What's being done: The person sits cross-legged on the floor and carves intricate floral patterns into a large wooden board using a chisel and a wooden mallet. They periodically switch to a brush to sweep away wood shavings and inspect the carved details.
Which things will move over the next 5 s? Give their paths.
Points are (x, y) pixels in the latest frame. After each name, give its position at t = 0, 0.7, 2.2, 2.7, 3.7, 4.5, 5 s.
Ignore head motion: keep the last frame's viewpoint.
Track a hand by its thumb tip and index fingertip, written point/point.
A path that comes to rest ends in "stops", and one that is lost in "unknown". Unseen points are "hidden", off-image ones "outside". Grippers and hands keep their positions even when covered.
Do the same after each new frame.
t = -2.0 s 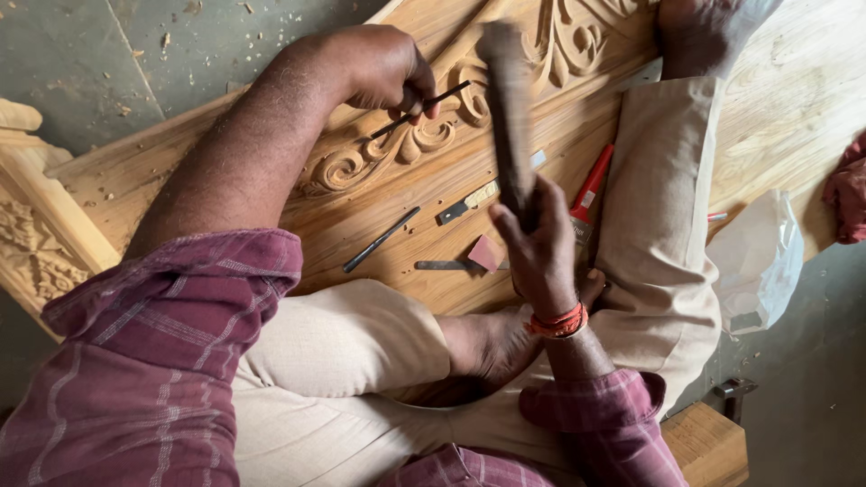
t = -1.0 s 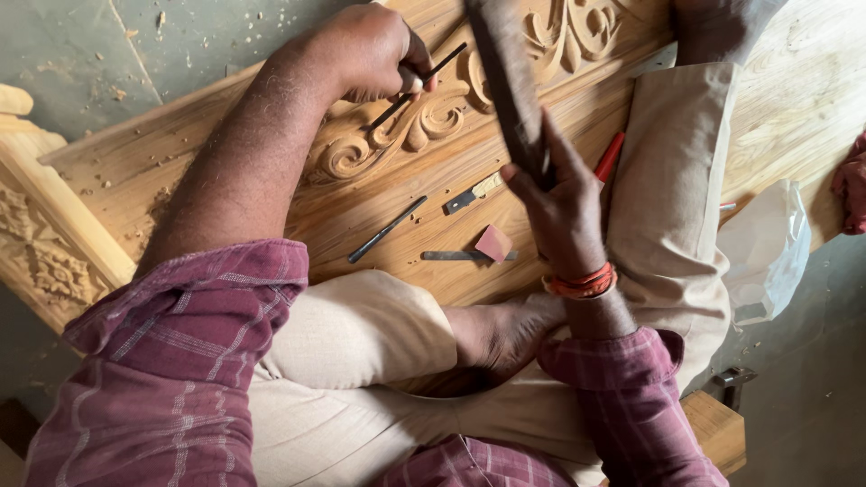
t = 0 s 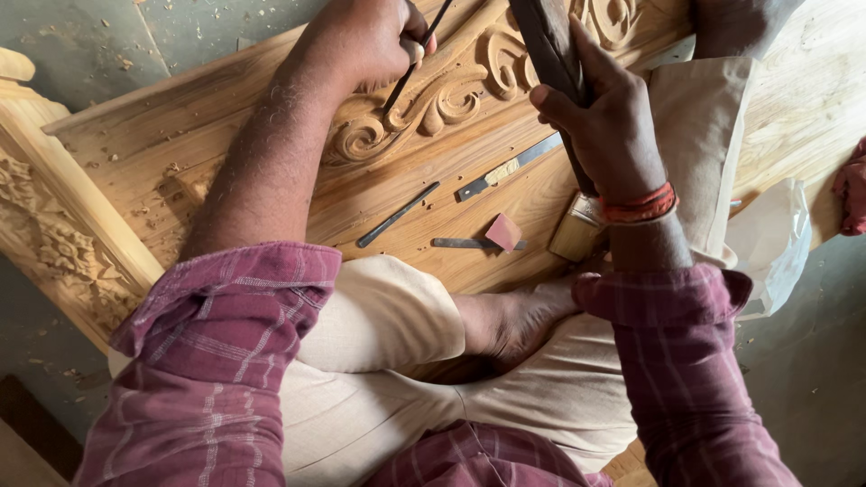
dark wooden mallet stick: (556, 68) (531, 27) hidden (557, 202) (322, 38) outside outside
thin dark metal chisel: (418, 53) (404, 49) hidden (296, 51) hidden hidden (346, 28)
left hand: (416, 53)/(422, 44) (397, 37)/(401, 39) unknown
right hand: (535, 93)/(572, 20) (526, 79)/(540, 44) (621, 130)/(612, 89) (548, 221)/(557, 184) (377, 81)/outside (354, 4)/outside outside

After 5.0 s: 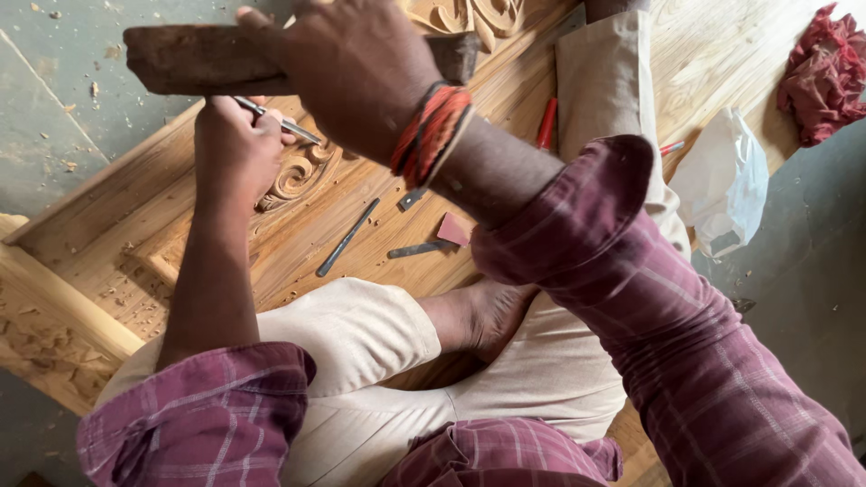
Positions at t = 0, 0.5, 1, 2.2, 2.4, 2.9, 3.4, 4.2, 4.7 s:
dark wooden mallet stick: (284, 61) (332, 62) (374, 62) (539, 197) (535, 192) (506, 170) (504, 163) (515, 142) (515, 142)
thin dark metal chisel: (275, 119) (281, 96) (298, 94) hidden hidden hidden hidden hidden hidden
small reddish sandpaper piece: (452, 230) (452, 230) (452, 230) (452, 230) (452, 230) (448, 250) (440, 248) (425, 245) (439, 231)
left hand: (268, 109)/(253, 103) (291, 104)/(274, 84) (303, 100)/(292, 85) (379, 245)/(370, 239) (396, 249)/(396, 241) (424, 262)/(440, 235) (433, 264)/(436, 257) (395, 259)/(363, 204) (415, 259)/(422, 239)

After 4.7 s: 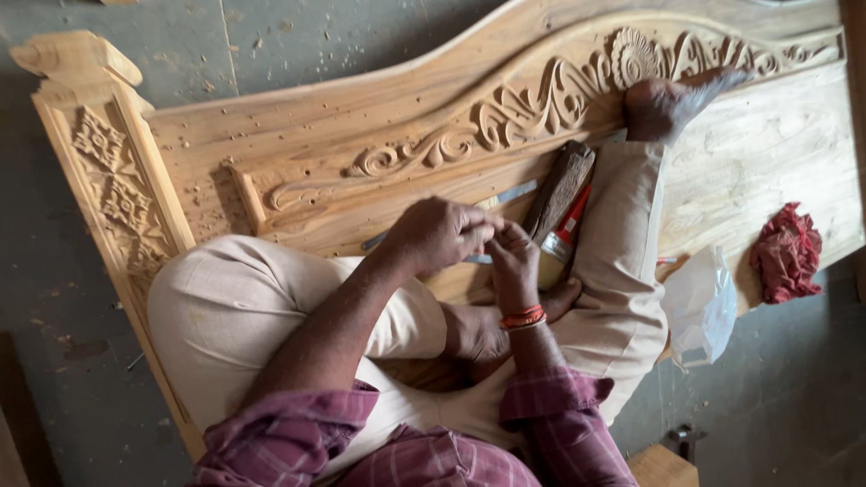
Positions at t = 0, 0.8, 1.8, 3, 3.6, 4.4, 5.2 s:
small reddish sandpaper piece: (492, 230) hidden hidden hidden hidden hidden (464, 202)
left hand: (478, 235)/(487, 224) (192, 52)/(190, 48) (146, 54)/(151, 60) (145, 52)/(152, 67) (185, 60)/(186, 71) (211, 61)/(219, 72) (439, 206)/(437, 204)
right hand: (482, 233)/(486, 221) (382, 151)/(372, 147) (322, 176)/(307, 165) (262, 192)/(252, 183) (285, 186)/(274, 181) (410, 170)/(402, 166) (476, 196)/(472, 185)

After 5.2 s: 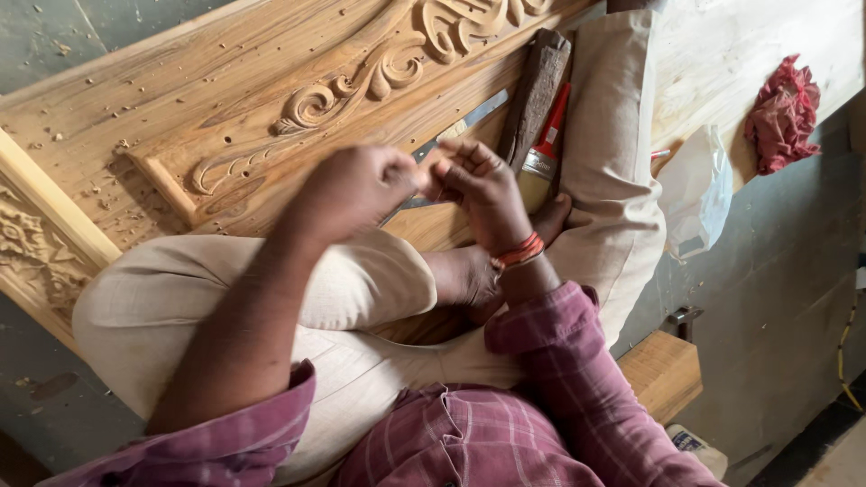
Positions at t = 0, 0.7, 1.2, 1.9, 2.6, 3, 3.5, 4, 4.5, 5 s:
small reddish sandpaper piece: (433, 165) (424, 173) (377, 98) hidden hidden hidden hidden hidden (464, 136) (437, 154)
left hand: (407, 180)/(403, 176) (427, 173)/(412, 158) (248, 33)/(219, 27) outside/(183, 18) (131, 17)/(145, 45) (115, 7)/(124, 31) (132, 2)/(152, 35) (159, 17)/(173, 38) (335, 83)/(336, 58) (430, 180)/(427, 143)
right hand: (447, 159)/(440, 144) (428, 181)/(430, 164) (389, 120)/(381, 104) (347, 137)/(340, 136) (392, 122)/(384, 122) (256, 179)/(225, 171) (338, 145)/(340, 147) (285, 168)/(273, 157) (479, 129)/(478, 112) (452, 163)/(452, 137)

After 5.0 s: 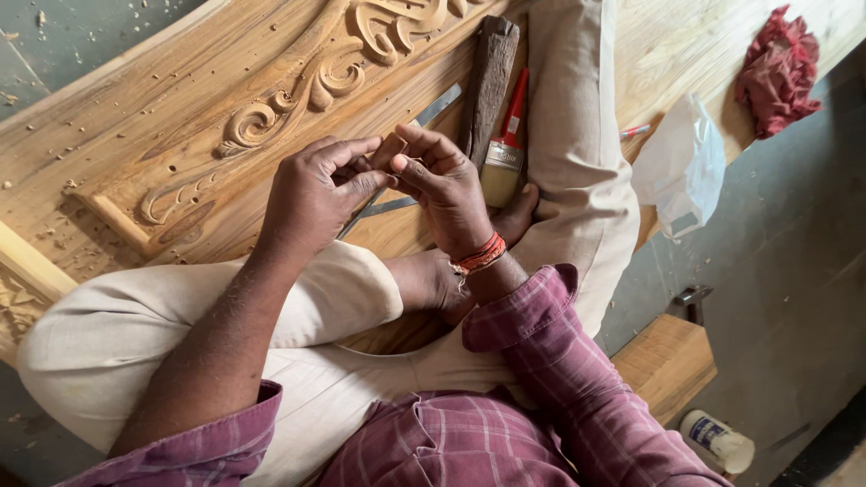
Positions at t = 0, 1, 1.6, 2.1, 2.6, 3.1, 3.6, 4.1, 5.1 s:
small reddish sandpaper piece: (387, 152) (376, 158) (360, 157) (276, 127) hidden hidden hidden hidden hidden
left hand: (382, 181)/(374, 141) (374, 153)/(370, 162) (354, 163)/(357, 156) (273, 137)/(270, 137) (274, 145)/(273, 145) (258, 156)/(258, 156) (204, 197)/(207, 192) (171, 195)/(168, 191) (210, 165)/(210, 174)
right hand: (405, 160)/(403, 130) (390, 161)/(375, 161) (371, 187)/(369, 159) (440, 146)/(443, 113) (450, 146)/(446, 122) (443, 150)/(438, 127) (440, 155)/(434, 135) (431, 160)/(426, 137) (420, 171)/(414, 148)

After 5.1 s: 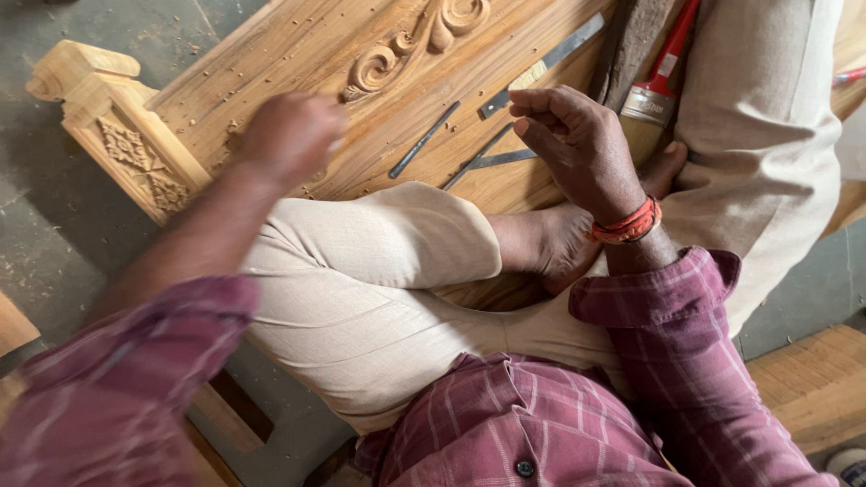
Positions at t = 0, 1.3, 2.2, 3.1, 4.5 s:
left hand: (328, 117)/(328, 126) (310, 87)/(294, 90) (300, 107)/(302, 105) (303, 101)/(307, 110) (352, 164)/(283, 122)
right hand: (521, 124)/(517, 97) (508, 138)/(503, 108) (505, 150)/(503, 113) (471, 140)/(464, 116) (274, 110)/(267, 110)

